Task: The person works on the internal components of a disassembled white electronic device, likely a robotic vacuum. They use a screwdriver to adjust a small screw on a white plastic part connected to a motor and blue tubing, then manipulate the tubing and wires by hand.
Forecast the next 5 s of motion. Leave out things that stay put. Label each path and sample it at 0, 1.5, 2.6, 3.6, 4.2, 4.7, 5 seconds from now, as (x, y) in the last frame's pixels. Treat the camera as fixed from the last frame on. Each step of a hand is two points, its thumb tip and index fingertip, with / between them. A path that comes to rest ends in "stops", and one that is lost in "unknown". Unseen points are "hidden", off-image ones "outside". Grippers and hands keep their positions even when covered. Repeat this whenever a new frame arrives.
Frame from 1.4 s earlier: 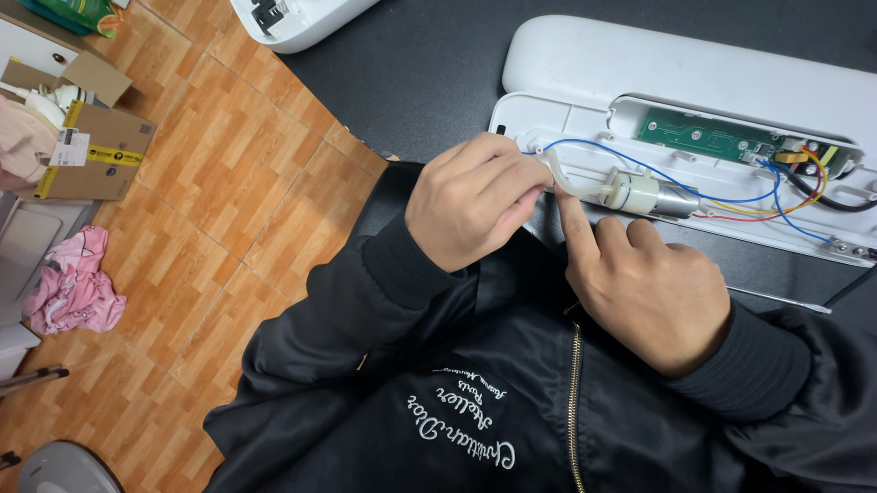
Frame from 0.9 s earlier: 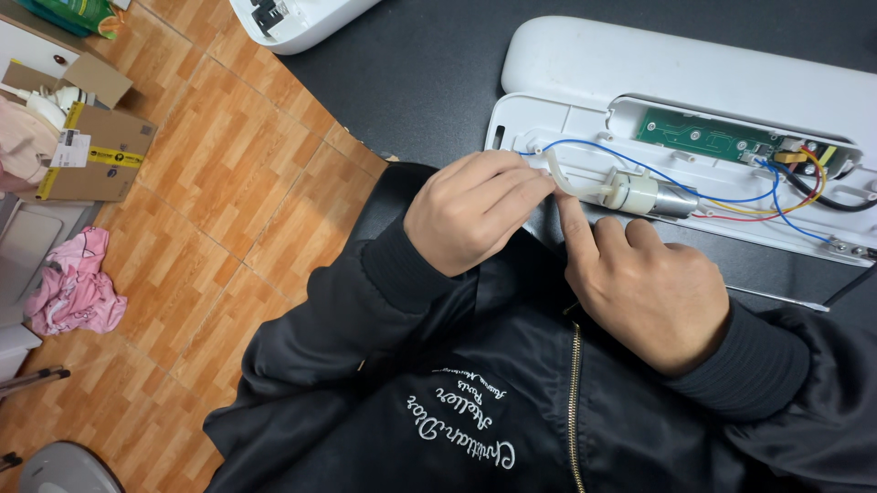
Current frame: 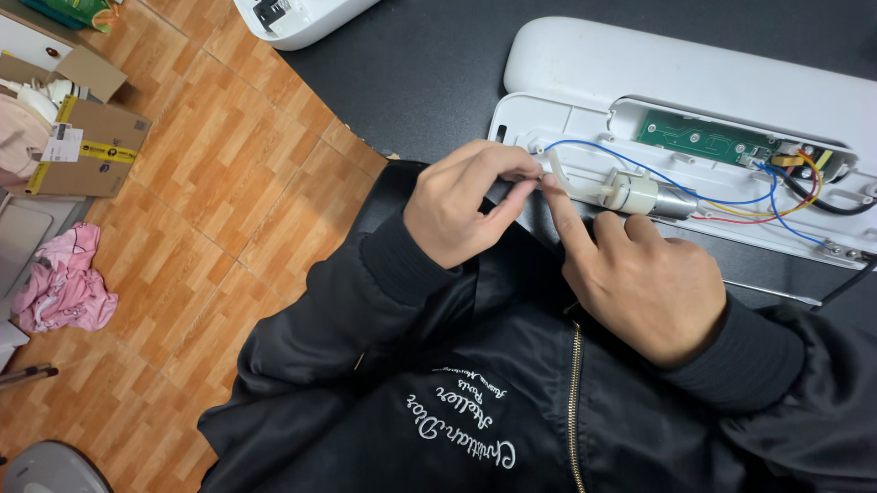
red-handled screwdriver: (748, 288) (748, 288) (654, 197) (587, 187) (572, 181) (559, 176) (551, 173)
right hand: (580, 241)/(549, 181) (585, 247)/(562, 199) (661, 215)/(714, 204) (604, 184)/(593, 212) (584, 163)/(544, 181) (593, 155)/(554, 183) (595, 165)/(554, 188)

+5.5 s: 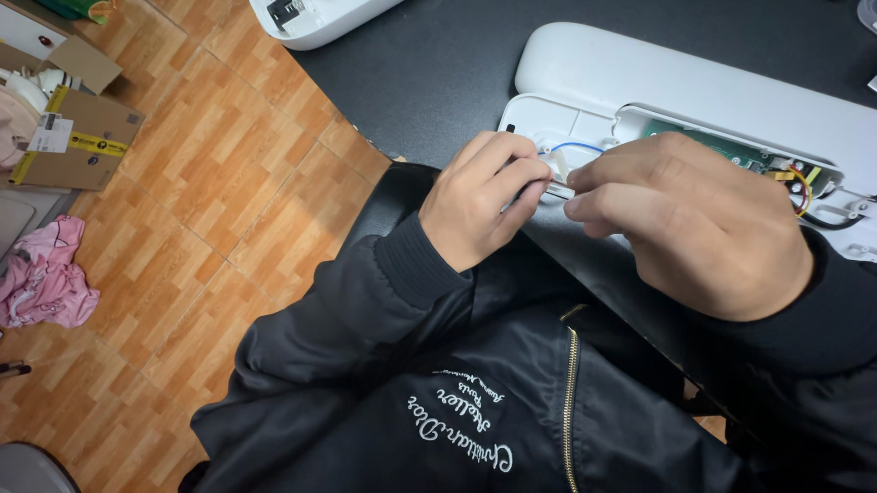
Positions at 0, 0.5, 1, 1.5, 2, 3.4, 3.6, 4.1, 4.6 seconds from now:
right hand: (608, 173)/(577, 200) (606, 166)/(578, 196) (612, 175)/(560, 194) (613, 187)/(565, 210) (577, 207)/(544, 197) (580, 189)/(573, 177) (573, 181)/(568, 174) (592, 208)/(540, 197) (589, 201)/(558, 211)

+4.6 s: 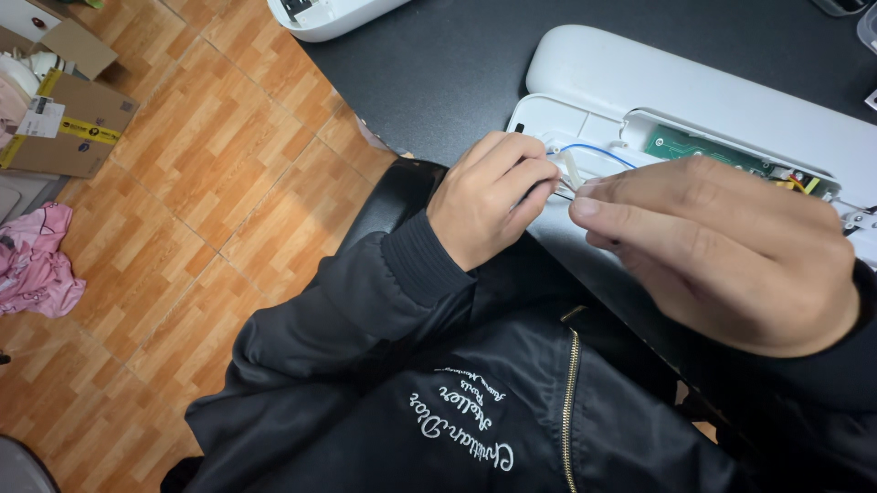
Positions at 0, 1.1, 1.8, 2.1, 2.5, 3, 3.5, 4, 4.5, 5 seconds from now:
red-handled screwdriver: (574, 193) (594, 197) (597, 207) (581, 202) (602, 211) (589, 209) (584, 206) (606, 204) stops
right hand: (606, 200)/(577, 209) (602, 212)/(577, 213) (618, 227)/(576, 227) (599, 250)/(582, 243) (603, 228)/(606, 231) (591, 231)/(587, 231) (593, 225)/(592, 218) (608, 215)/(623, 197) (611, 217)/(628, 196) (600, 205)/(617, 201)

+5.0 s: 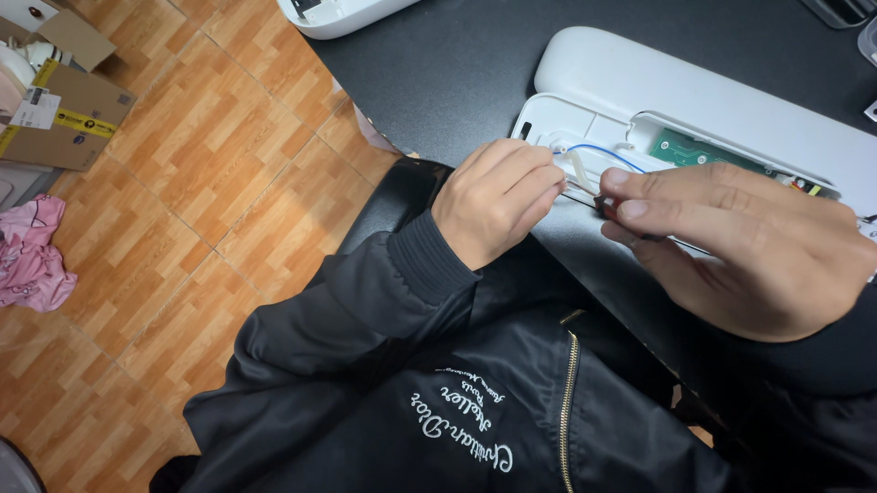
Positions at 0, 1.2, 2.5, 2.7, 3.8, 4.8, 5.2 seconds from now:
red-handled screwdriver: (607, 205) (603, 208) (602, 222) (610, 222) (622, 204) stops
right hand: (605, 208)/(624, 205) (605, 220)/(613, 218) (598, 246)/(594, 236) (606, 250)/(600, 241) (620, 221)/(641, 214) (627, 205)/(640, 213) (620, 207)/(639, 215)

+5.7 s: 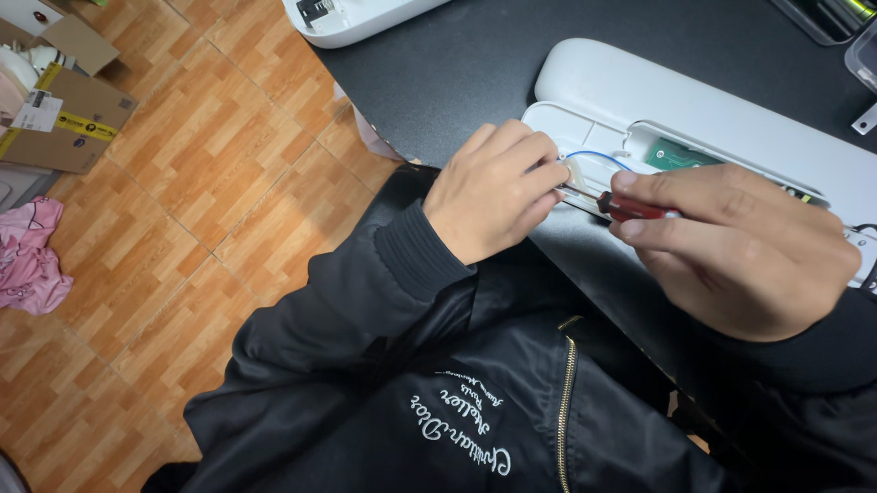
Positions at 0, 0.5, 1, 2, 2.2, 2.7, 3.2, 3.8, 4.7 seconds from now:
red-handled screwdriver: (621, 207) (614, 218) (603, 212) (607, 220) (606, 219) (605, 219) (606, 219) (608, 216) (614, 203)
right hand: (618, 211)/(630, 224) (604, 232)/(598, 229) (625, 233)/(607, 228) (615, 231)/(610, 233) (612, 231)/(606, 233) (608, 230)/(600, 230) (613, 230)/(606, 228) (614, 226)/(610, 227) (622, 219)/(613, 214)

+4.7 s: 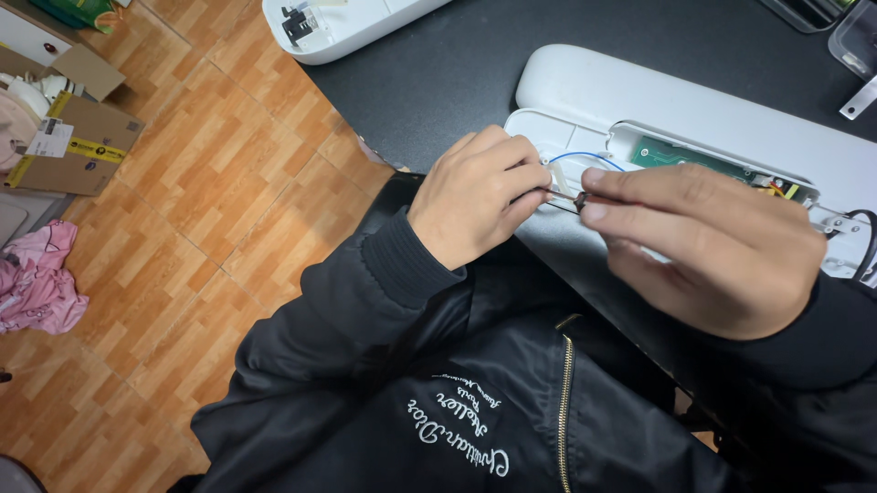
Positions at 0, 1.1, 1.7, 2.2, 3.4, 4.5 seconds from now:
left hand: (547, 190)/(541, 189) (549, 172)/(531, 187) (541, 182)/(531, 188) stops

